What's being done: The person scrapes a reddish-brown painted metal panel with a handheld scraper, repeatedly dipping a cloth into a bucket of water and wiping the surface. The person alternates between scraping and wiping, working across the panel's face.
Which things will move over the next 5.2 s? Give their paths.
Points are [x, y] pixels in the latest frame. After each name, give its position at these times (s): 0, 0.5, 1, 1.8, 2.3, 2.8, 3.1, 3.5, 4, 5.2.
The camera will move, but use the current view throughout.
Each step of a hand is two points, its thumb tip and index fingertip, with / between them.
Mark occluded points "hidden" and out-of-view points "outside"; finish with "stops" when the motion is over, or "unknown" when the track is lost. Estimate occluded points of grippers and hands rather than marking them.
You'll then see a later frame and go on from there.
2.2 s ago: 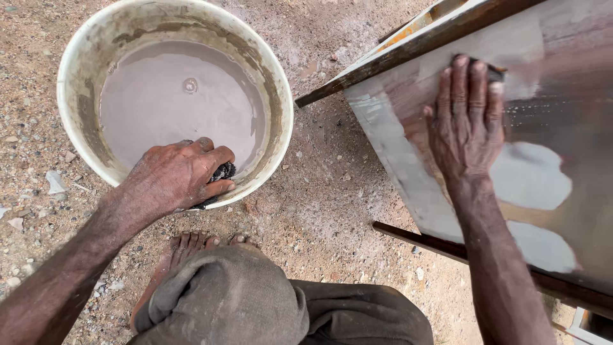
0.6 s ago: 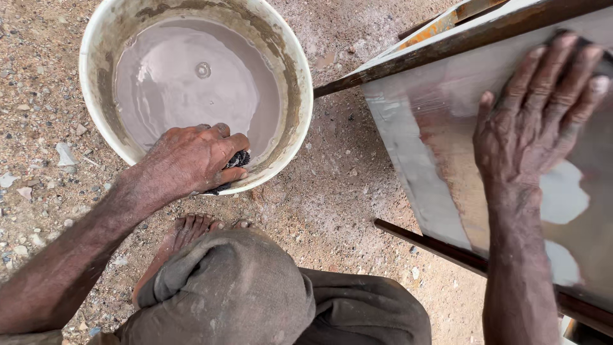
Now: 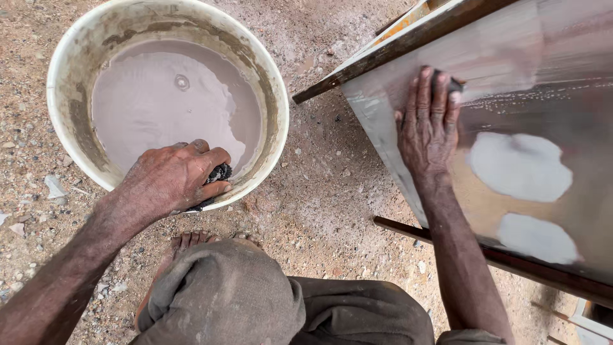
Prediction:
black and white striped cloth: [218, 173] [220, 173] [221, 173] [228, 169] [223, 164] [171, 134] [367, 56] outside [365, 28] [195, 109]
black and orange sandpaper piece: [448, 84] [420, 73] [387, 92] [445, 77] [406, 114] [341, 173] [334, 181] [321, 186] [317, 186] [355, 160]
left hand: [223, 192]/[222, 164] [223, 191]/[222, 162] [227, 190]/[226, 161] [231, 185]/[226, 160] [230, 184]/[229, 155] [196, 131]/[212, 119] [337, 57]/[369, 61] [417, 13]/[452, 9] [331, 84]/[355, 77] [207, 129]/[197, 105]
right hand: [397, 104]/[430, 63] [382, 88]/[402, 46] [371, 125]/[369, 88] [414, 109]/[417, 85] [378, 149]/[378, 115] [340, 182]/[349, 161] [331, 187]/[336, 168] [325, 193]/[325, 178] [322, 184]/[321, 168] [377, 173]/[372, 152]

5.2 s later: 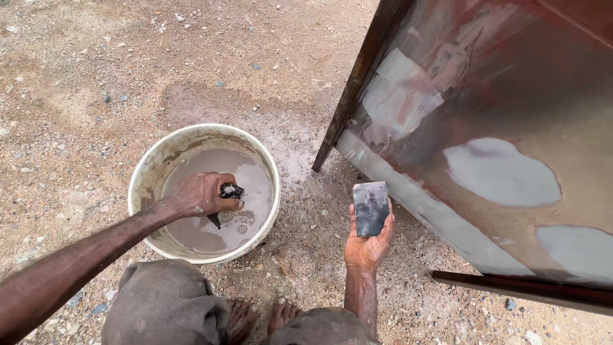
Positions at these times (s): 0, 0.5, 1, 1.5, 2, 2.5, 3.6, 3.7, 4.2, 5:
black and white striped cloth: [229, 194] [357, 58] [422, 57] [373, 132] [202, 151] [170, 209] [172, 219] [171, 219] [171, 219] [175, 214]
black and orange sandpaper piece: [371, 208] [380, 216] [384, 231] [374, 242] [288, 202] [221, 193] [369, 137] [370, 136] [363, 134] [377, 120]
left hand: [237, 207]/[232, 191] [355, 102]/[359, 52] [404, 100]/[441, 101] [342, 152]/[369, 159] [192, 161]/[211, 136] [183, 215]/[180, 201] [185, 232]/[178, 211] [185, 232]/[178, 209] [183, 231]/[176, 209] [188, 224]/[181, 203]
right hand: [395, 216]/[388, 197] [404, 229]/[399, 213] [405, 239]/[399, 229] [398, 243]/[390, 233] [284, 211]/[282, 193] [224, 203]/[220, 188] [358, 123]/[380, 135] [358, 121]/[379, 132] [358, 118]/[367, 123] [369, 107]/[373, 113]

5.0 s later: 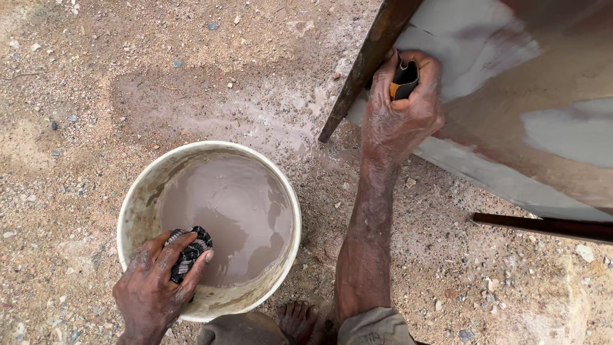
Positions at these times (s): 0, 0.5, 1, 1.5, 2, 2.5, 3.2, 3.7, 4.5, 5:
black and orange sandpaper piece: [403, 79] [376, 112] [390, 99] [398, 92] [439, 59] [403, 83] [439, 62] [398, 89] [406, 79] [446, 53]
right hand: [389, 63]/[396, 70] [375, 85]/[389, 92] [380, 91]/[397, 90] [386, 74]/[399, 72] [402, 54]/[411, 54] [400, 55]/[413, 53] [399, 57]/[411, 55] [390, 76]/[397, 72] [395, 64]/[405, 65] [413, 51]/[424, 51]

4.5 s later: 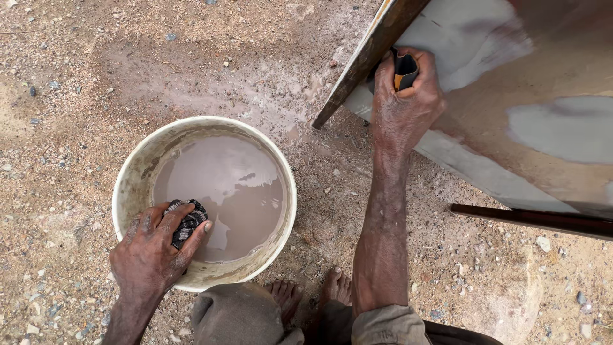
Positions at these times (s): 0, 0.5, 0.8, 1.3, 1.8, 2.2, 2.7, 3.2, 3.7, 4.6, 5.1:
black and white striped cloth: [188, 221] [187, 221] [187, 221] [188, 221] [188, 222] [189, 221] [189, 220] [189, 223] [191, 220] [215, 198] [409, 48]
black and orange sandpaper piece: [403, 70] [441, 48] [439, 49] [396, 82] [415, 106] [475, 23] [435, 50] [465, 34] [480, 41] [387, 169] [382, 173]
left hand: [204, 232]/[186, 210] [208, 229]/[189, 209] [207, 232]/[189, 212] [208, 229]/[187, 209] [208, 231]/[189, 210] [208, 231]/[189, 210] [209, 229]/[189, 209] [209, 234]/[188, 214] [210, 231]/[190, 209] [229, 206]/[230, 186] [360, 80]/[384, 78]
right hand: [394, 55]/[403, 56] [412, 44]/[422, 44] [411, 46]/[419, 49] [384, 71]/[393, 73] [417, 75]/[430, 85] [453, 14]/[479, 35] [445, 2]/[455, 21] [449, 22]/[467, 29] [451, 13]/[477, 31] [390, 154]/[396, 163] [390, 167]/[393, 173]

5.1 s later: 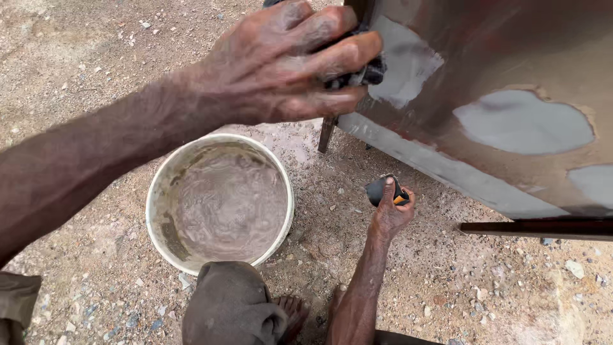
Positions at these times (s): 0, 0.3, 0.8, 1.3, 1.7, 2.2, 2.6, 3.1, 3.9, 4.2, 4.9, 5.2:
black and white striped cloth: [352, 65] [354, 82] [354, 95] [201, 198] [208, 219] [186, 210] [408, 80] [285, 179] stops
black and orange sandpaper piece: [385, 192] [390, 203] [385, 204] [262, 200] [235, 201] [384, 134] [440, 26] outside outside outside [454, 17] [449, 28]
left hand: [323, 92]/[336, 87] [340, 53]/[373, 44] [324, 120]/[356, 135] [214, 194]/[213, 179] [220, 222]/[216, 207] [169, 186]/[182, 175] [430, 70]/[418, 36] [339, 192]/[341, 169] [338, 193]/[349, 172] [333, 191]/[344, 173] stops
right hand: [391, 186]/[397, 192] [394, 193]/[401, 200] [388, 199]/[396, 201] [269, 211]/[267, 198] [241, 205]/[239, 203] [382, 136]/[394, 109] [402, 80]/[407, 35] [408, 55]/outside [426, 26]/outside [412, 61]/[430, 8] [433, 56]/[448, 1] [424, 59]/[426, 10]

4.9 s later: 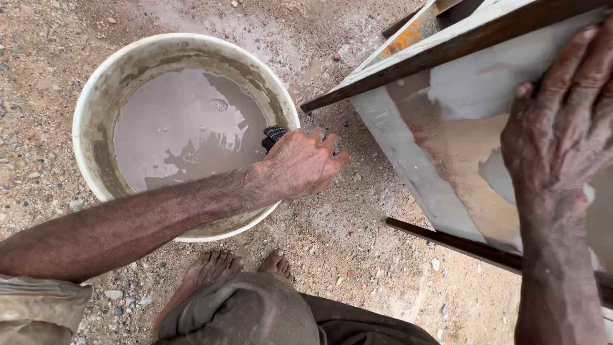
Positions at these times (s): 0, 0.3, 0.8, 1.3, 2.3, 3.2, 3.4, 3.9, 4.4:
black and orange sandpaper piece: [552, 71] [541, 79] [552, 58] [526, 69] [449, 80] [528, 102] [425, 120] [468, 82] [534, 53]
right hand: [503, 93]/[551, 50] [496, 92]/[533, 47] [488, 98]/[519, 47] [476, 100]/[505, 54] [412, 111]/[421, 78] [458, 134]/[490, 106] [406, 138]/[424, 102] [420, 118]/[435, 79] [446, 100]/[481, 68]

